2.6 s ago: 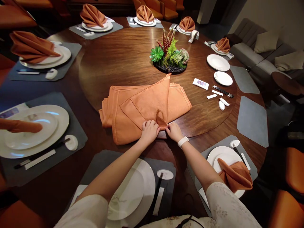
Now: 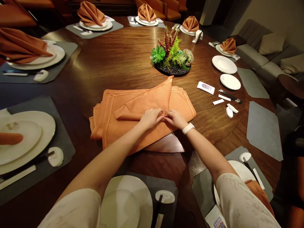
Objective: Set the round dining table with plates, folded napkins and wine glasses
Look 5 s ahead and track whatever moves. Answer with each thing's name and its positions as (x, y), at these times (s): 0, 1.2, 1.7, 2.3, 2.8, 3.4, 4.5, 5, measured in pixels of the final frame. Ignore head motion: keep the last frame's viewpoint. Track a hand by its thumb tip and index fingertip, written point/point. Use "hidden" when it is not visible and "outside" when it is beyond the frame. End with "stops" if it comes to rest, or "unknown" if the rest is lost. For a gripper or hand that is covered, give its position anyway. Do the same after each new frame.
orange cloth napkin: (150, 103) (151, 107) (151, 104) (154, 109) (154, 108) (156, 110) (160, 101) (159, 101)
left hand: (164, 117)/(162, 115) (166, 119)/(164, 117) (166, 113)/(164, 111) (169, 119)/(167, 117) (169, 114)/(168, 112) (172, 117)/(170, 115) (179, 107)/(177, 108) (178, 107)/(177, 105)
right hand: (164, 118)/(165, 119) (167, 121)/(168, 119) (167, 113)/(167, 113) (168, 120)/(168, 117) (169, 118)/(170, 113) (172, 120)/(172, 115) (175, 112)/(177, 108) (177, 110)/(179, 107)

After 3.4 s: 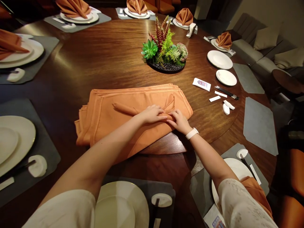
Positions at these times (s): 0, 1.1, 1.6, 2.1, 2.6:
orange cloth napkin: (149, 110) (154, 100) (153, 100) (173, 123) (196, 190)
left hand: (167, 117)/(165, 114) (174, 106)/(172, 107) (173, 105)/(172, 103) (175, 149)/(171, 140) outside
right hand: (167, 120)/(167, 115) (170, 111)/(172, 106) (172, 108)/(174, 105) (182, 148)/(177, 141) outside/(202, 198)

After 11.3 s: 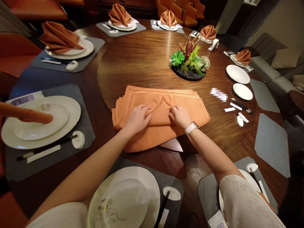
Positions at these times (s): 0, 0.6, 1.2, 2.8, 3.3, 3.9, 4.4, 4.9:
orange cloth napkin: (160, 114) (160, 114) (157, 114) (161, 122) (162, 122) (163, 114) (160, 112) (161, 120)
left hand: (151, 114)/(151, 110) (159, 112)/(160, 105) (159, 112)/(154, 112) (168, 114)/(169, 114) (173, 119)/(172, 119) (169, 119)/(169, 118) (167, 118)/(166, 117) (161, 141)/(158, 141)

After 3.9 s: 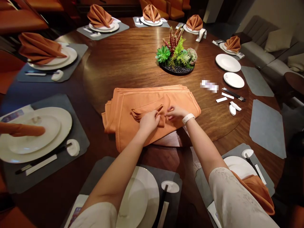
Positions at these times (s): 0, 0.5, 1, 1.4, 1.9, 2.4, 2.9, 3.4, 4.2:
orange cloth napkin: (152, 111) (149, 110) (151, 118) (151, 114) (150, 111) (146, 114) (146, 117) (148, 117) (151, 119)
left hand: (159, 116)/(159, 116) (156, 115)/(156, 115) (154, 138)/(150, 138) (156, 125)/(155, 124) (154, 117)/(155, 117) (155, 121)/(156, 120) (156, 125)/(156, 126) stops
right hand: (162, 116)/(167, 111) (163, 100)/(166, 98) (156, 139)/(152, 134) (158, 122)/(160, 124) (165, 101)/(167, 101) (156, 114)/(152, 113) (157, 123)/(159, 124) (159, 122)/(157, 123) (165, 123)/(167, 124)

